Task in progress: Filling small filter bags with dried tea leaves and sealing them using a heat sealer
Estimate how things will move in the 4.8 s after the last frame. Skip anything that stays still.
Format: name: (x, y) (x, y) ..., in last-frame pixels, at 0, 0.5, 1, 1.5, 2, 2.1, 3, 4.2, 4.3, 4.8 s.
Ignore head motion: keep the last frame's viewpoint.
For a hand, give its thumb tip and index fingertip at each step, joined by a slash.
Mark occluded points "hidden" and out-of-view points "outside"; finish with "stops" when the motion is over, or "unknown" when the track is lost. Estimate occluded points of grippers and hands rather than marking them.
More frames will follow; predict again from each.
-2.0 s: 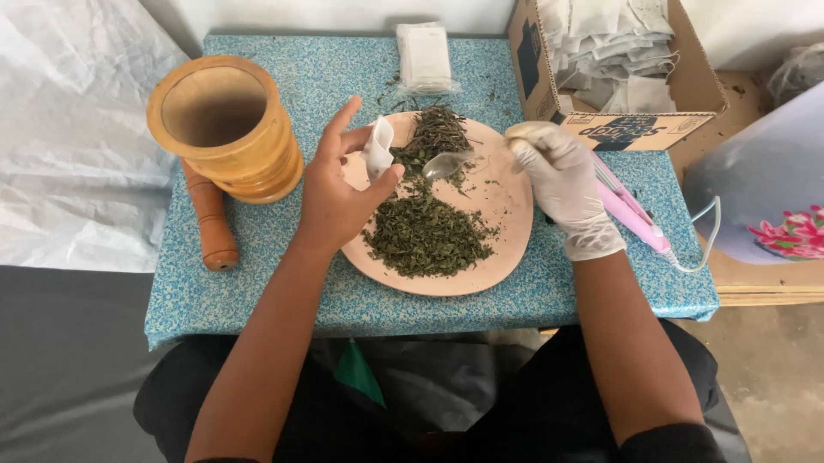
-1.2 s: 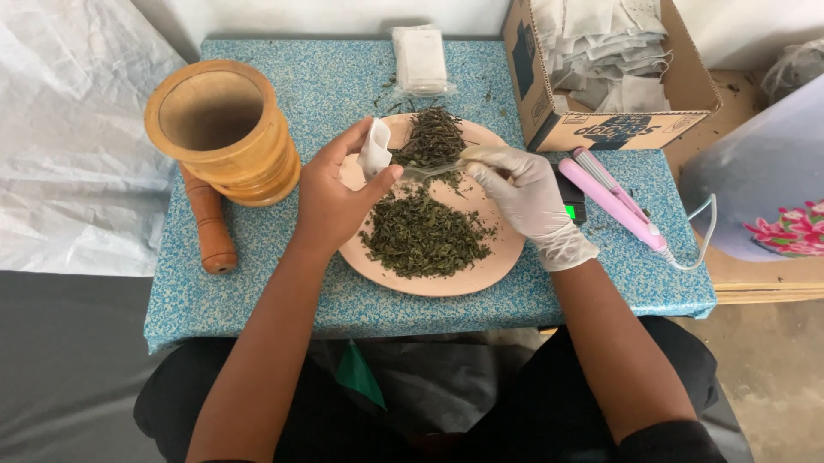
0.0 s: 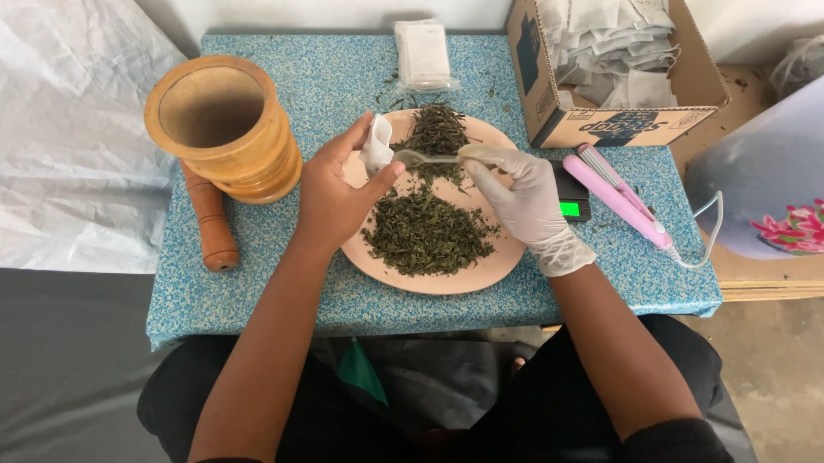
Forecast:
white filter bag: (377, 144) (382, 149) (381, 148) (382, 149) (381, 148) (381, 148) (384, 150) (407, 175) stops
clear plastic spoon: (440, 158) (460, 153) (479, 170) (480, 159) (453, 166) (455, 165) (468, 186) (471, 156) (464, 161) (456, 165)
left hand: (401, 167)/(367, 116) (405, 169)/(374, 120) (405, 172)/(373, 121) (407, 171)/(376, 121) (405, 172)/(375, 120) (406, 172)/(375, 120) (408, 172)/(377, 120) (415, 194)/(412, 145) (417, 195)/(418, 149) (411, 187)/(408, 143)
right hand: (462, 162)/(458, 154) (486, 150)/(484, 145) (520, 137)/(517, 146) (516, 144)/(507, 142) (480, 157)/(475, 151) (479, 159)/(474, 152) (499, 149)/(493, 153) (518, 143)/(513, 143) (501, 149)/(490, 155) (489, 169)/(477, 161)

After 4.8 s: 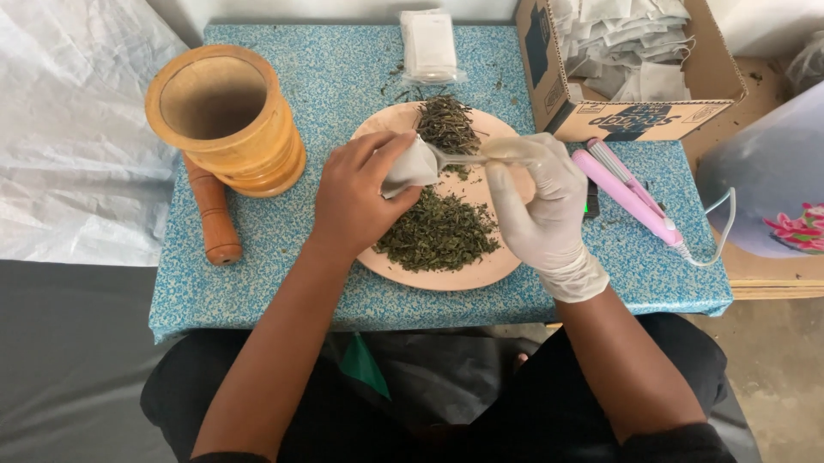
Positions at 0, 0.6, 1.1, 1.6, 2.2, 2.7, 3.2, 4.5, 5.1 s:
white filter bag: (413, 165) (368, 140) (370, 142) (376, 146) (388, 149) (389, 149) (390, 150) (402, 165) (406, 170)
clear plastic spoon: (461, 158) (463, 171) (462, 161) (470, 162) (478, 178) (473, 168) (478, 164) (467, 147) (443, 169)
left hand: (415, 180)/(412, 135) (394, 155)/(359, 110) (396, 155)/(361, 112) (400, 160)/(366, 109) (415, 170)/(380, 110) (417, 171)/(381, 109) (416, 174)/(376, 106) (414, 185)/(404, 123) (421, 184)/(411, 126)
right hand: (495, 162)/(483, 154) (503, 142)/(489, 140) (484, 153)/(475, 151) (506, 137)/(497, 139) (508, 144)/(500, 145) (507, 141)/(500, 141) (520, 132)/(512, 134) (514, 131)/(509, 130) (463, 167)/(458, 158)

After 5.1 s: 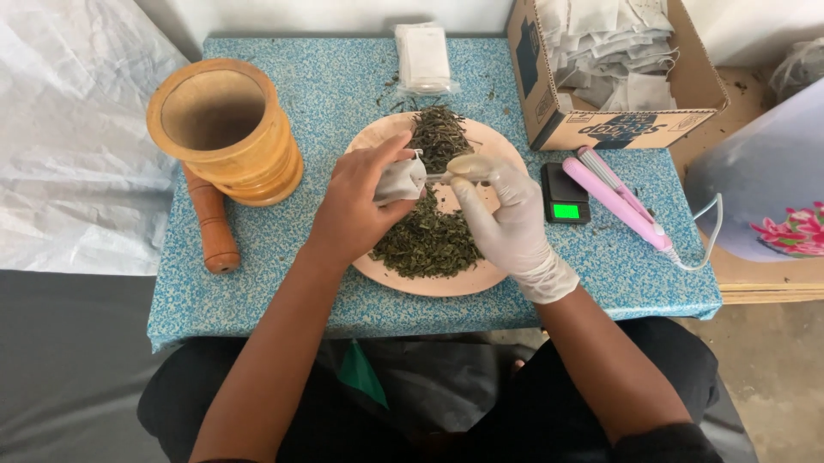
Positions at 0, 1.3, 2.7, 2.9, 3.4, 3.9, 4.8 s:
white filter bag: (402, 179) (411, 143) (439, 165) (436, 162) (435, 155) (476, 135) (590, 156)
clear plastic spoon: (436, 177) (470, 145) (430, 210) stops
pink heat sealer: (618, 199) (618, 199) (618, 199) (618, 199) (618, 199) (618, 199) (637, 187)
left hand: (416, 192)/(405, 136) (384, 157)/(387, 139) (415, 179)/(411, 132) (411, 174)/(404, 126) (408, 175)/(395, 126) (452, 155)/(455, 133) (573, 164)/(588, 154)
right hand: (456, 175)/(451, 167) (505, 169)/(496, 158) (444, 170)/(449, 155) (454, 163)/(463, 132) (451, 162)/(472, 131) (481, 150)/(485, 146) (608, 194)/(626, 162)

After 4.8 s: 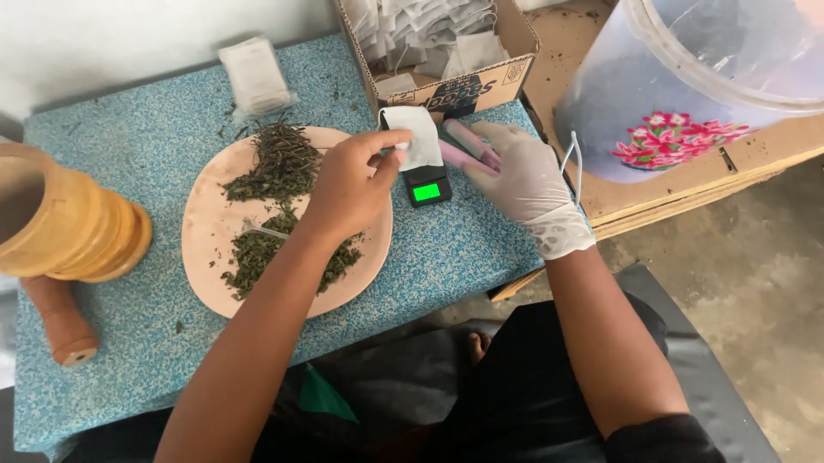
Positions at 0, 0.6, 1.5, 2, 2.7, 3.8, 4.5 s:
white filter bag: (412, 136) (419, 137) (420, 157) (421, 156) (423, 155) (418, 155) (414, 151)
pink heat sealer: (474, 152) (469, 168) stops
left hand: (397, 150)/(411, 134) (407, 165)/(419, 141) (404, 170)/(413, 165) (415, 175)/(419, 163) stops
right hand: (459, 164)/(469, 127) (437, 150)/(432, 123) (434, 157)/(429, 147) (432, 160)/(429, 152) (433, 160)/(430, 151) (428, 163)/(425, 153) (422, 171)/(421, 158)

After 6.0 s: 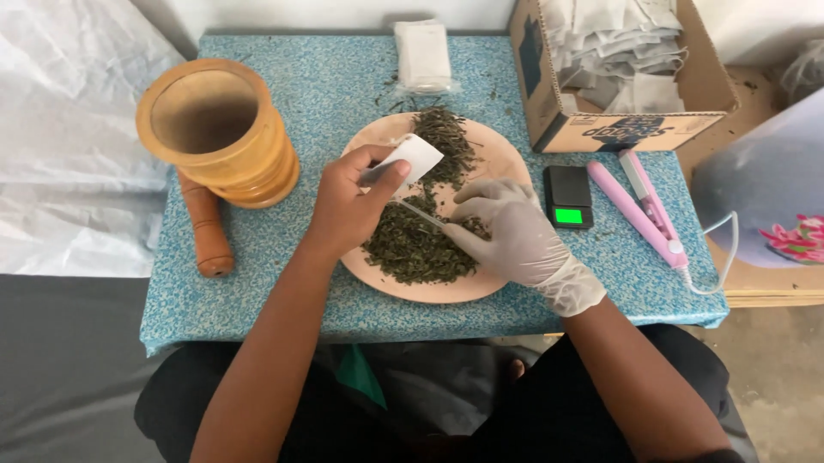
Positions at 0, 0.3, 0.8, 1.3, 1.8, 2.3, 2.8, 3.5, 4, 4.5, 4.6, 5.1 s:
white filter bag: (407, 159) (395, 163) (399, 167) (399, 174) (398, 173) (400, 176) (410, 178) (432, 161) stops
clear plastic spoon: (420, 213) (422, 215) (474, 177) (484, 158) (484, 159) (485, 160) (480, 167) (493, 156) (494, 155) (486, 164) (488, 163) (492, 157)
left hand: (400, 161)/(408, 156) (403, 166)/(400, 145) (406, 168)/(398, 171) (412, 174)/(406, 173) (409, 171)/(407, 171) (413, 175)/(409, 177) (418, 176)/(417, 169) (407, 183)/(399, 135) (406, 174)/(412, 148) (412, 182)/(417, 150) stops
right hand: (447, 227)/(449, 223) (449, 229)/(447, 229) (515, 160)/(516, 165) (557, 151)/(562, 146) (560, 152)/(564, 148) (559, 154)/(562, 147) (527, 161)/(527, 148) (524, 149)/(520, 159) (529, 147)/(529, 149) (509, 158)/(506, 155) (513, 156)/(510, 152) (525, 153)/(523, 146)

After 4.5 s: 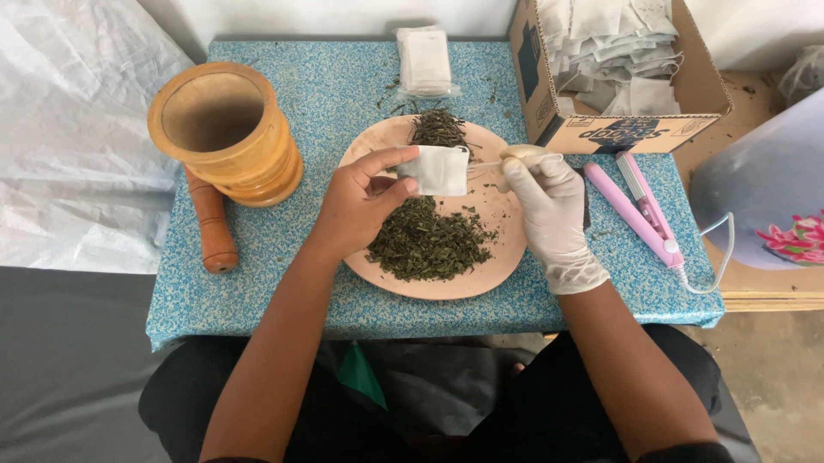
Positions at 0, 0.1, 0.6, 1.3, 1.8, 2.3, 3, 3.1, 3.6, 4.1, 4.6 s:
white filter bag: (433, 170) (435, 171) (431, 167) (423, 175) (420, 171) (422, 179) (400, 164) (398, 160) (396, 158) (398, 159) (404, 164)
clear plastic spoon: (483, 165) (485, 164) (489, 158) (482, 165) (488, 161) (485, 166) (497, 160) (491, 161) (475, 174) (471, 172) (439, 192)
left hand: (411, 181)/(415, 151) (412, 181)/(416, 150) (409, 182)/(411, 148) (436, 212)/(410, 126) (421, 199)/(404, 135) (426, 203)/(415, 135) (411, 192)/(382, 117) (409, 187)/(371, 109) (413, 183)/(370, 107) (411, 186)/(372, 109) (428, 189)/(399, 117)
right hand: (505, 159)/(503, 156) (509, 156)/(506, 153) (521, 154)/(519, 147) (510, 163)/(508, 154) (523, 157)/(519, 150) (514, 158)/(511, 150) (543, 149)/(542, 139) (533, 156)/(531, 148) (509, 174)/(510, 162) (496, 181)/(499, 168) (447, 206)/(450, 194)

